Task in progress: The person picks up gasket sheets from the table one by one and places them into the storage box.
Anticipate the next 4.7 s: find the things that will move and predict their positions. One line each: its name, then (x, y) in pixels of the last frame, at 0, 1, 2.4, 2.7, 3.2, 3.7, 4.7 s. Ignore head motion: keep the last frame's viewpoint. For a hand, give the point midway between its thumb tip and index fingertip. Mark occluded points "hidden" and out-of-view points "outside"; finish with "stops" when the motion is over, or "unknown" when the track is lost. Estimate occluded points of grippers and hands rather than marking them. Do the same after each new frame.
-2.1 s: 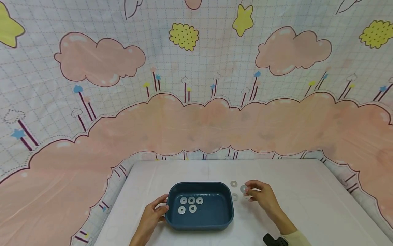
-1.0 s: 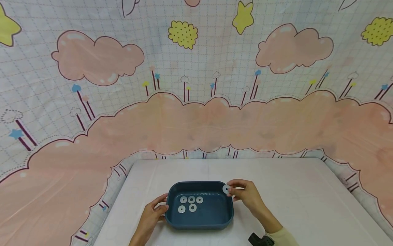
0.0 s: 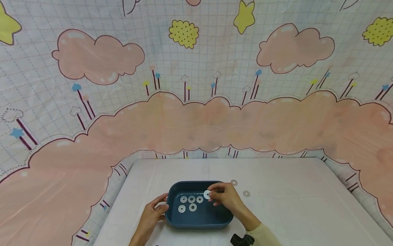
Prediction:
silver metal washer: (208, 195) (202, 202) (201, 208) stops
right hand: (204, 191) (198, 200) (201, 196) (204, 191) (216, 187) (227, 184) (243, 184)

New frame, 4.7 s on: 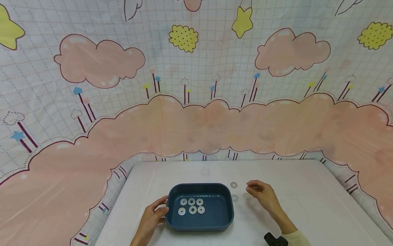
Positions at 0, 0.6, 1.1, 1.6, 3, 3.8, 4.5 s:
right hand: (243, 186) (244, 188) (243, 190) (243, 193) (244, 194) (245, 189) (242, 185)

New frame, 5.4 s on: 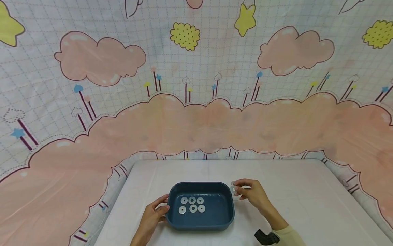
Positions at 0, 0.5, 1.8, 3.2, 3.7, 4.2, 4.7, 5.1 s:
silver metal washer: (235, 190) (224, 191) (195, 205) hidden (185, 221) stops
right hand: (230, 185) (221, 187) (191, 202) (183, 216) (183, 214) (187, 204) (196, 198) (210, 194)

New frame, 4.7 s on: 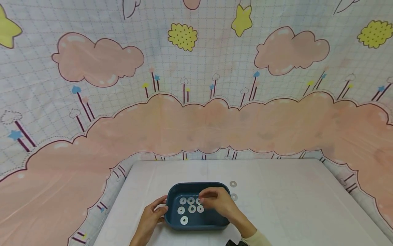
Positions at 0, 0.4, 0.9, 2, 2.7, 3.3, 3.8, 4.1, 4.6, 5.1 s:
right hand: (195, 198) (209, 193) (228, 186) (237, 181) (230, 182) (230, 184) (231, 184) (232, 183) (234, 183) (236, 181)

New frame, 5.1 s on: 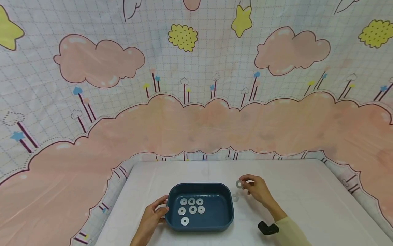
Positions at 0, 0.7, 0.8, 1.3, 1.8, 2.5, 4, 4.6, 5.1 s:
silver metal washer: (239, 184) (237, 186) (236, 187) (226, 191) (216, 197) (201, 203) (197, 218) stops
right hand: (236, 181) (234, 184) (233, 184) (223, 188) (212, 193) (198, 199) (194, 216) (194, 213) (202, 204)

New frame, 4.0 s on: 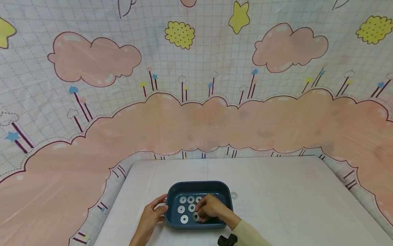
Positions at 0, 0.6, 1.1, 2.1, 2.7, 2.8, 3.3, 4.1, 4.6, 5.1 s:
right hand: (193, 215) (194, 211) (201, 202) (229, 189) (234, 189) (234, 189) (232, 191) (230, 195) (234, 193) (235, 191)

